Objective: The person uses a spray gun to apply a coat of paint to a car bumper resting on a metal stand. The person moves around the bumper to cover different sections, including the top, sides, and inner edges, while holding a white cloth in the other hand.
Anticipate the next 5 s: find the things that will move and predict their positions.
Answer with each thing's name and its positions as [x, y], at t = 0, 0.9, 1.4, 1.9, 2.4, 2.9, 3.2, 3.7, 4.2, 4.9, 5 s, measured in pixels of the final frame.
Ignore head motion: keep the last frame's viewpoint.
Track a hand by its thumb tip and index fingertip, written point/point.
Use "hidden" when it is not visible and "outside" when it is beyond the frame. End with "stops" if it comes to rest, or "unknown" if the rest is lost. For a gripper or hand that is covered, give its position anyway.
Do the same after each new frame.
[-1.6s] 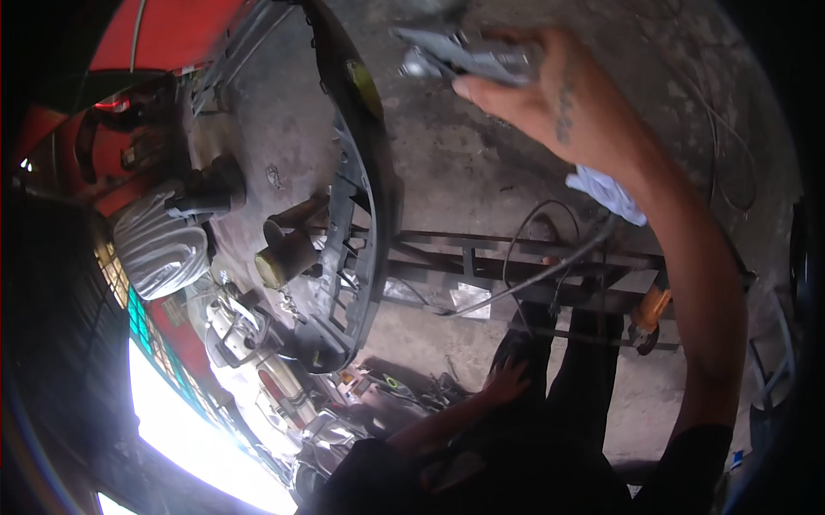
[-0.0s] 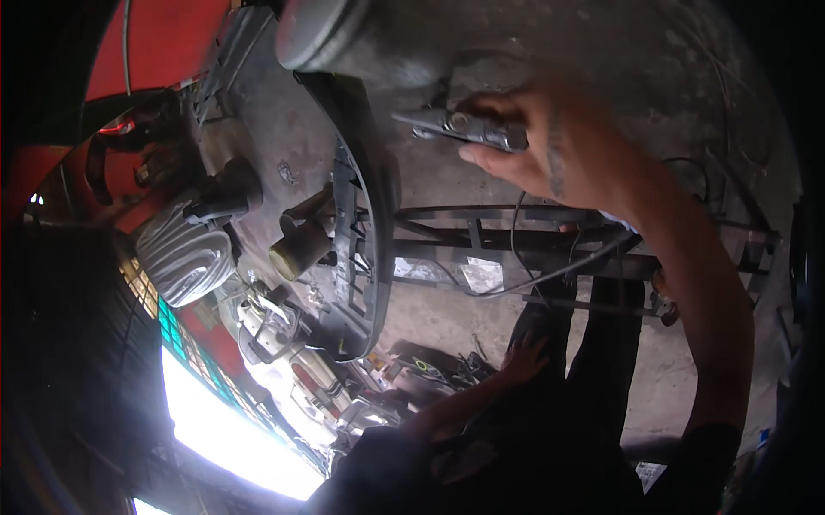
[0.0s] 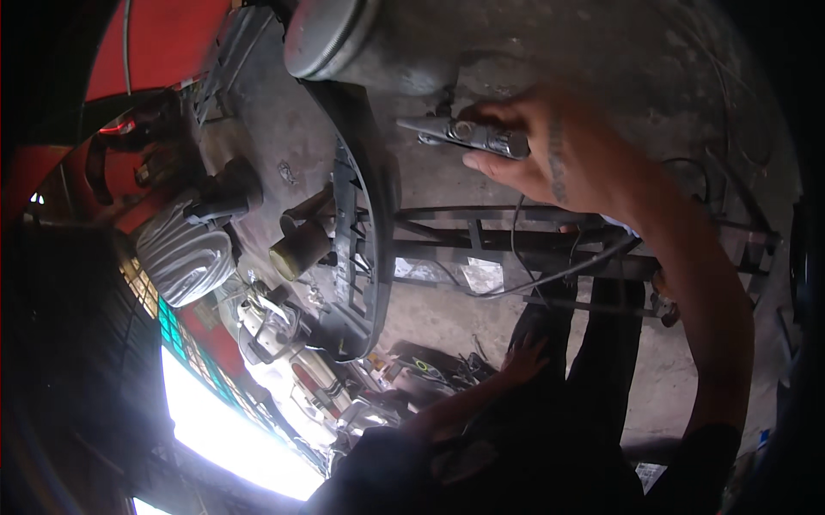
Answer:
metal spray gun with paint cup: [462, 131] [440, 70] outside outside [409, 13] [449, 70] [460, 86] [476, 121] [424, 97] [468, 165] [483, 187]
white cloth: [619, 224] [604, 174] [560, 102] [534, 90] [589, 121] [610, 168] [621, 186] hidden hidden [616, 296] [610, 312]
right hand: [473, 149]/[472, 123] [449, 112]/[463, 69] [390, 18]/[411, 17] [392, 4]/outside [405, 59]/[431, 22] [457, 109]/[467, 62] [471, 124]/[473, 86] [493, 141]/[493, 110] [448, 132]/[443, 95] [483, 208]/[484, 165] [490, 230]/[492, 194]

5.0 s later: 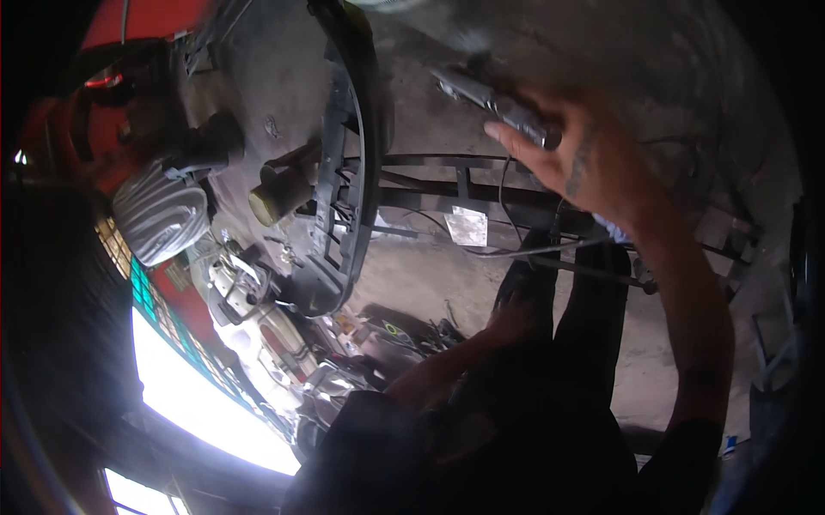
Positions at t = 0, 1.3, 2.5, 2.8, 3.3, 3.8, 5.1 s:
metal spray gun with paint cup: [490, 99] [463, 236] [500, 216] [499, 206] [508, 168] [497, 88] [479, 252]
white cloth: [611, 229] [537, 319] [551, 300] [568, 287] [580, 266] [572, 223] hidden
left hand: [535, 322]/[533, 302] [515, 353]/[514, 335] [517, 353]/[517, 326] [527, 352]/[527, 325] [536, 357]/[535, 329] stops
right hand: [494, 138]/[497, 108] [466, 259]/[474, 233] [496, 242]/[499, 214] [499, 229]/[499, 194] [508, 195]/[508, 161] [494, 120]/[496, 97] [488, 271]/[487, 242]

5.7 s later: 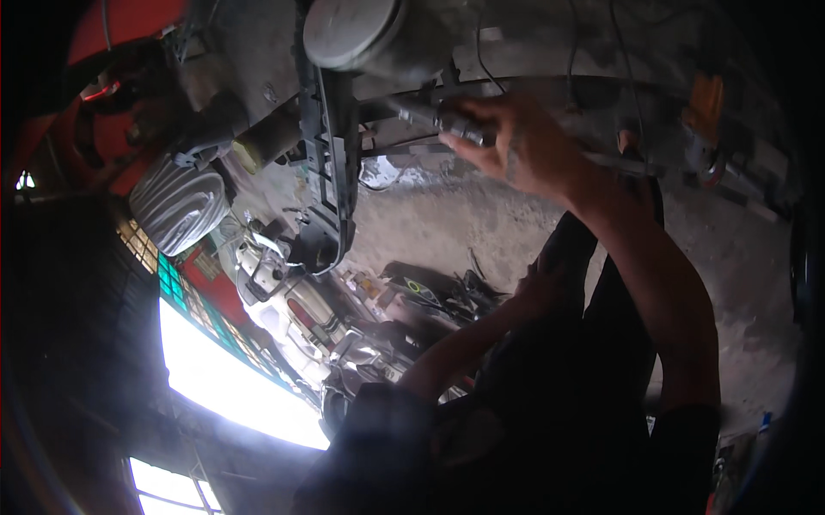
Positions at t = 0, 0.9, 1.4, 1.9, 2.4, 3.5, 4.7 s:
metal spray gun with paint cup: [432, 113] [421, 167] [433, 176] [458, 73] [436, 100] [383, 191] [365, 309]
white cloth: hidden hidden hidden hidden [540, 206] [468, 277] [404, 341]
left hand: [564, 293]/[563, 259] [558, 290]/[558, 259] [556, 286]/[555, 257] [557, 284]/[557, 254] [560, 279]/[561, 249] [580, 295]/[575, 277] [520, 355]/[512, 337]
right hand: [450, 142]/[448, 117] [437, 188]/[432, 162] [438, 199]/[430, 169] [454, 104]/[457, 81] [445, 127]/[449, 101] [392, 218]/[401, 197] [372, 317]/[371, 309]

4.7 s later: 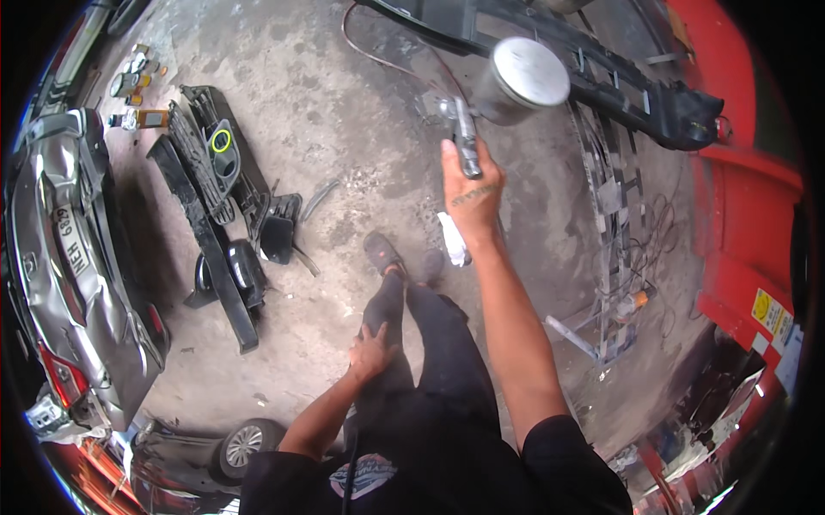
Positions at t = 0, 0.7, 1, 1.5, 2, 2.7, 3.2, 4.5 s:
metal spray gun with paint cup: [464, 129] [430, 153] [497, 198] [374, 151] [380, 142] [362, 101] [358, 121] [358, 149]
white cloth: [454, 239] [411, 229] [433, 229] [356, 212] [346, 196] [352, 170] [340, 182] [333, 207]
left hand: [396, 350]/[383, 321] [389, 297]/[391, 284] [399, 242]/[398, 234] [390, 239]/[387, 230] [394, 245]/[393, 235] [395, 249]/[394, 240] [403, 251]/[403, 241] [395, 237]/[393, 229]
right hand: [454, 148]/[462, 141] [417, 170]/[431, 154] [476, 194]/[476, 194] [361, 163]/[374, 150] [364, 150]/[373, 146] [350, 112]/[363, 102] [346, 131]/[356, 121] [342, 161]/[354, 149]

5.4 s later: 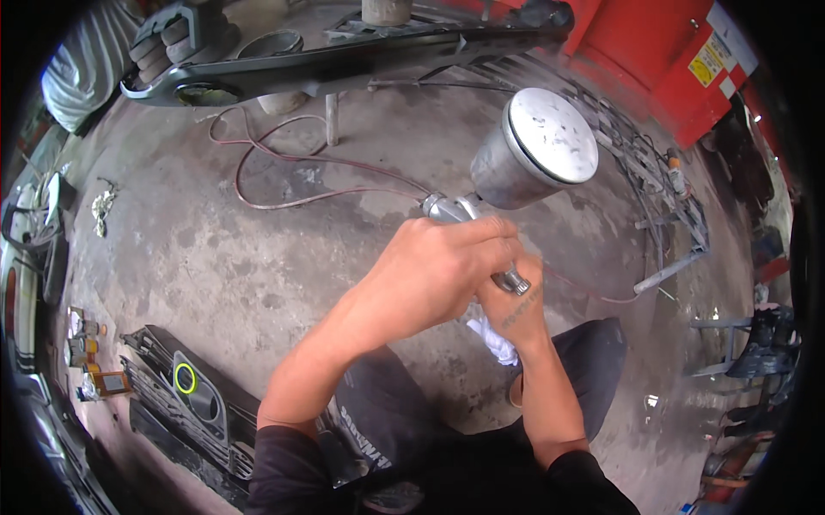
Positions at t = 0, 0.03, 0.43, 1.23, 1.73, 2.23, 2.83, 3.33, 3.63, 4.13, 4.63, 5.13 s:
metal spray gun with paint cup: [462, 209] [461, 208] [470, 201] [525, 155] [550, 138] [506, 142] [419, 162] [492, 144] [399, 151] [278, 161] [149, 141] [357, 125]
white cloth: [494, 341] [495, 340] [503, 330] [508, 271] [517, 242] [500, 252] [432, 281] [464, 265] [398, 286] [329, 290] [257, 250] [379, 284]
left hand: [477, 265]/[508, 250] [478, 264]/[508, 250] [494, 255]/[519, 241] [439, 325]/[440, 314] [443, 330]/[442, 324] [445, 327]/[446, 323] [446, 327]/[447, 325] [445, 324]/[448, 322] [444, 326]/[446, 325] stops
right hand: [468, 268]/[474, 259] [468, 267]/[474, 258] [479, 262]/[484, 252] [504, 173]/[503, 181] [529, 147]/[526, 159] [492, 159]/[492, 160] [406, 188]/[414, 170] [468, 161]/[471, 166] [383, 179]/[391, 168] [267, 190]/[281, 175] [166, 174]/[176, 154] [330, 152]/[349, 155]

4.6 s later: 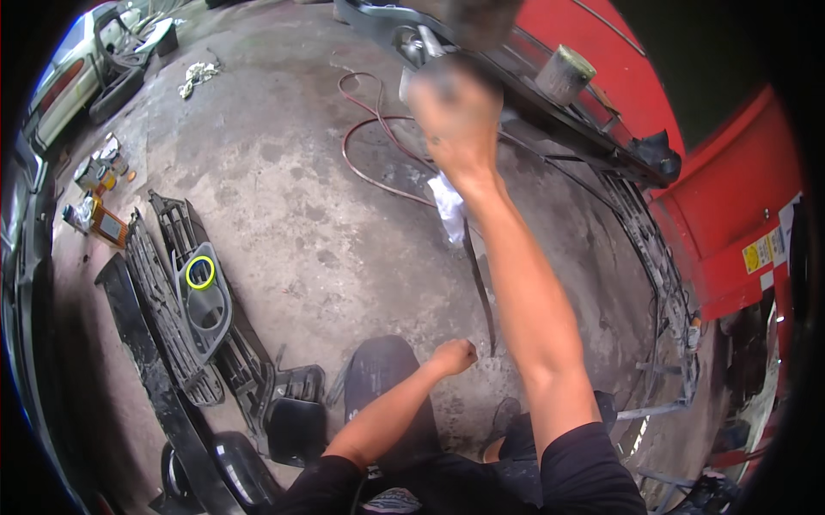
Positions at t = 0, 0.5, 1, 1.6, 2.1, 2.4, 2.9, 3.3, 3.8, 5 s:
metal spray gun with paint cup: [425, 49] [578, 178] [446, 31] [657, 236] [575, 213] [649, 239] [628, 228] [637, 234] [670, 240] [546, 117]
white cloth: [447, 206] [523, 291] [468, 189] [596, 311] [558, 314] [600, 306] [591, 309] [596, 307] [622, 296] [536, 254]
left hand: [471, 358]/[472, 357] [469, 360]/[469, 359] [466, 355]/[466, 355] [461, 364]/[459, 364] [462, 365]/[458, 364] [460, 364]/[457, 364] [461, 365]/[459, 366] [462, 366]/[459, 366] [447, 363]/[446, 363] [472, 353]/[473, 353]
right hand: [422, 86]/[432, 81] [554, 181]/[555, 191] [438, 56]/[451, 55] [640, 235]/[638, 241] [569, 227]/[568, 220] [637, 237]/[633, 245] [620, 234]/[622, 233] [626, 238]/[626, 238] [659, 240]/[657, 243] [532, 136]/[536, 150]

